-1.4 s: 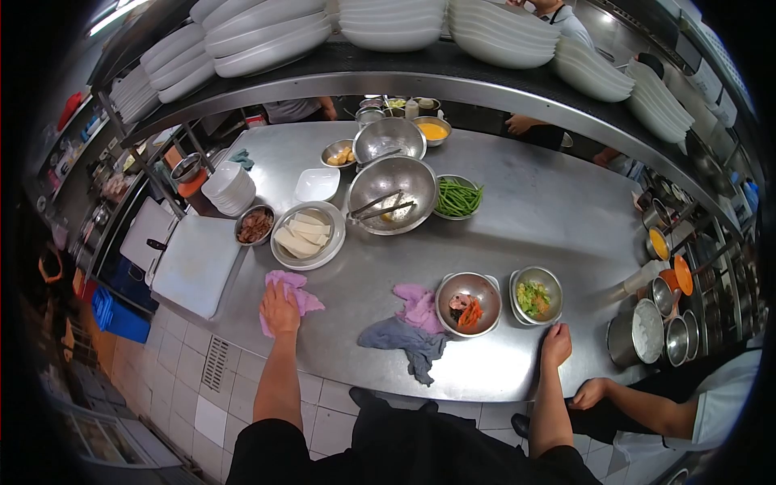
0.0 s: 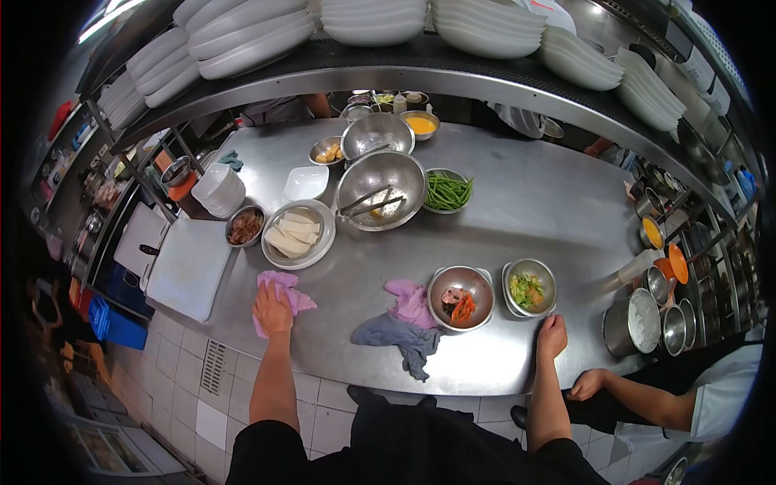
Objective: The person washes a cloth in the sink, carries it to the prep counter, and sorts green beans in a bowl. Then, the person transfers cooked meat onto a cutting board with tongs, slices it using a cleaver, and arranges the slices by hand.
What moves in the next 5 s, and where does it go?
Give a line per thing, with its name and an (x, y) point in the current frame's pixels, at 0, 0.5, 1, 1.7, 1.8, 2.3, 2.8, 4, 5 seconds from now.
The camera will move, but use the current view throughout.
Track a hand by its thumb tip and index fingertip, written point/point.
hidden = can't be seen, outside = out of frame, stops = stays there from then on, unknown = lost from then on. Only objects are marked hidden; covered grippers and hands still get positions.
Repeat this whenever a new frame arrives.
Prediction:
steel bowl of green beans: (446, 190) (446, 190) (446, 190) (446, 190) (446, 190) (446, 190) (446, 190) (446, 189) (382, 307)
grey cloth: (399, 337) (399, 337) (399, 337) (399, 337) (399, 337) (399, 337) (398, 338) (302, 329) (298, 328)
small pink cloth: (410, 302) (410, 302) (410, 302) (410, 302) (410, 302) (410, 302) (408, 296) (293, 293) (291, 293)
left hand: (282, 290)/(271, 277) (281, 290)/(272, 277) (282, 290)/(272, 277) (282, 289)/(272, 277) (282, 288)/(271, 277) (282, 286)/(271, 276) (419, 337)/(419, 309) (300, 313)/(290, 301) (300, 311)/(292, 303)

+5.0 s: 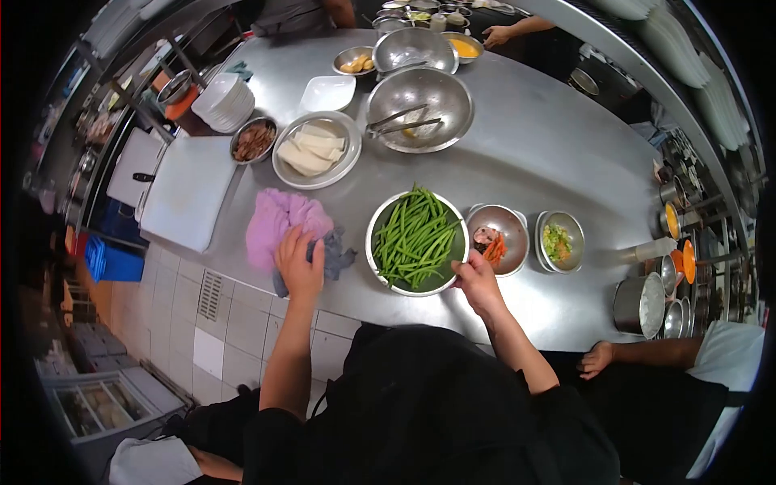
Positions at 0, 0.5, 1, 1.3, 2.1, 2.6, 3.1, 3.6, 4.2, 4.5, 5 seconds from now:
steel bowl of green beans: (417, 242) (412, 244) (410, 254) (410, 256) (412, 247) (408, 253) (397, 262) stops
steel bowl of carrot and meat pieces: (497, 240) (497, 240) (497, 240) (497, 240) (497, 240) (497, 240) (498, 236) (504, 223) stops
left hand: (319, 240)/(309, 231) (360, 249)/(357, 243) (395, 244)/(389, 231) (398, 239)/(392, 233) (363, 239)/(361, 247) (359, 250)/(360, 261) (354, 253)/(353, 264) (353, 241)/(350, 247) (352, 242)/(350, 248) (350, 253)/(351, 259) (352, 261)/(354, 264)
right hand: (454, 259)/(449, 254) (447, 260)/(444, 256) (439, 268)/(440, 269) (439, 271)/(444, 273) (445, 267)/(442, 262) (442, 269)/(438, 263) (450, 259)/(443, 260) (448, 250)/(444, 234) (444, 231)/(448, 229) (447, 228)/(451, 225) (439, 245)/(440, 236)

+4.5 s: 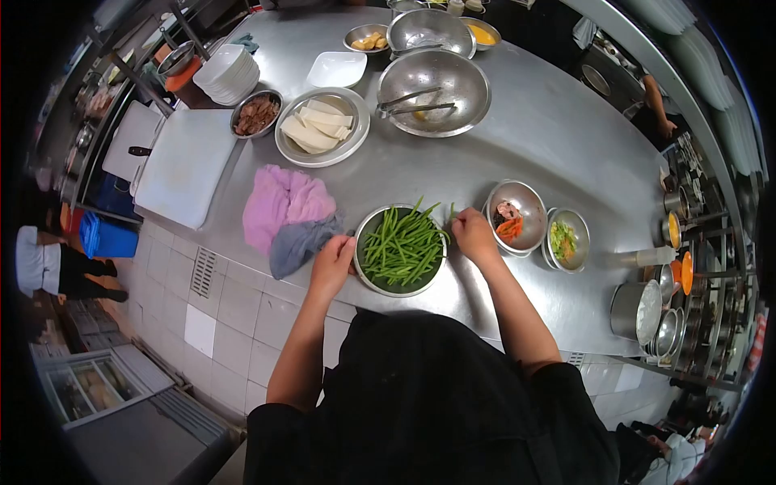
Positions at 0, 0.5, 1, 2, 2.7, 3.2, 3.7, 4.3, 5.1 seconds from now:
steel bowl of green beans: (400, 250) (400, 250) (415, 245) stops
left hand: (353, 237)/(353, 244) (355, 246)/(356, 249) (368, 241)/(371, 237) (368, 240)/(369, 231) (406, 259)/(405, 251) (387, 229)/(388, 219) (398, 239)/(394, 227) (383, 232)/(383, 226) (398, 244)/(397, 233)
right hand: (454, 217)/(459, 215) (447, 234)/(447, 226) (456, 242)/(450, 232) (452, 241)/(448, 232) (454, 241)/(450, 232) (452, 241)/(448, 230) (452, 241)/(448, 230) (452, 238)/(452, 229) (453, 237)/(449, 235)

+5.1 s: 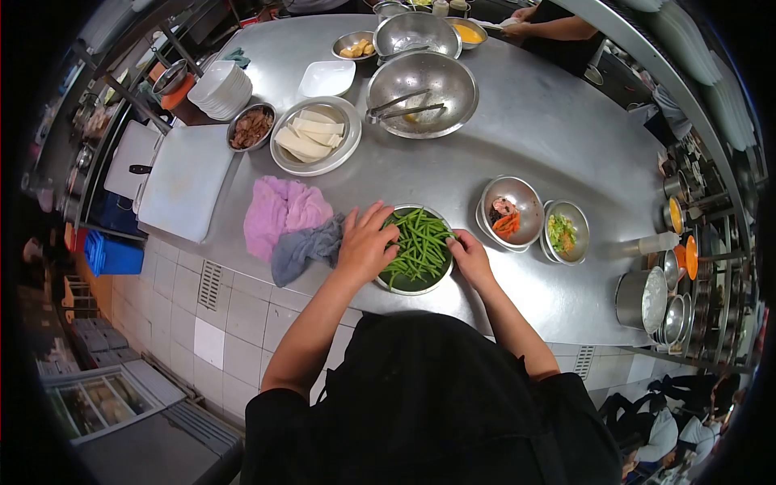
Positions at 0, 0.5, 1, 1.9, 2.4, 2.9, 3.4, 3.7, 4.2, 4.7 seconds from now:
steel bowl of green beans: (412, 249) (412, 249) (411, 250) (411, 250) (430, 234) (517, 130) (519, 80) stops
left hand: (394, 246)/(392, 235) (398, 250)/(398, 244) (396, 250)/(393, 247) (397, 246)/(394, 245) (320, 242)/(321, 237) (337, 295)/(337, 294) (342, 309)/(342, 307) (338, 319)/(342, 315) (317, 315)/(314, 303) (307, 336)/(294, 332)
right hand: (449, 236)/(446, 234) (449, 235)/(445, 234) (449, 235)/(444, 236) (449, 235)/(445, 234) (478, 233)/(479, 241) (548, 144)/(542, 147) (544, 111)/(551, 115) (544, 110)/(542, 103) (332, 295)/(329, 294) (305, 326)/(309, 325)

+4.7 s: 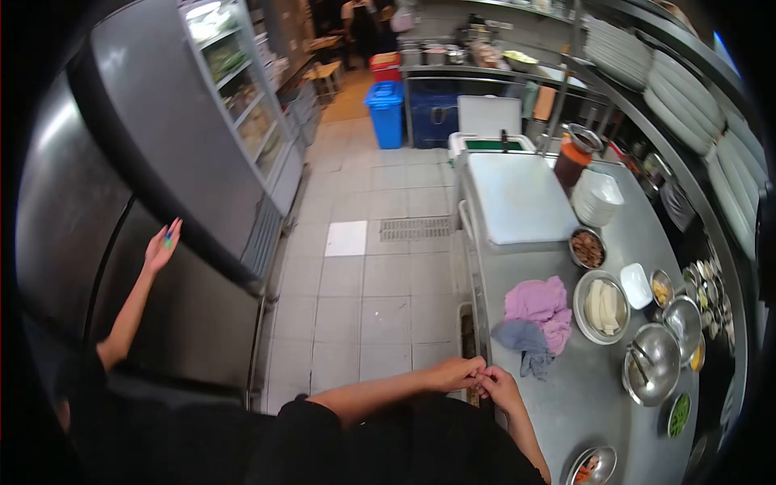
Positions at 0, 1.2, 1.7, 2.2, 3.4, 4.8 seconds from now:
grey cloth: (524, 343) (524, 343) (524, 343) (524, 343) (524, 343) outside
small pink cloth: (553, 325) (553, 325) (553, 325) (553, 325) (553, 325) outside
larger pink cloth: (533, 301) (533, 301) (533, 301) (533, 301) (545, 302) outside
left hand: (477, 380)/(477, 368) (461, 379)/(460, 373) (465, 377)/(465, 376) (473, 302)/(474, 302) (544, 309)/(560, 304) outside
right hand: (479, 373)/(479, 375) (467, 375)/(468, 374) (471, 375)/(470, 372) (480, 347)/(479, 346) (425, 407)/(419, 410) (390, 481)/(385, 477)

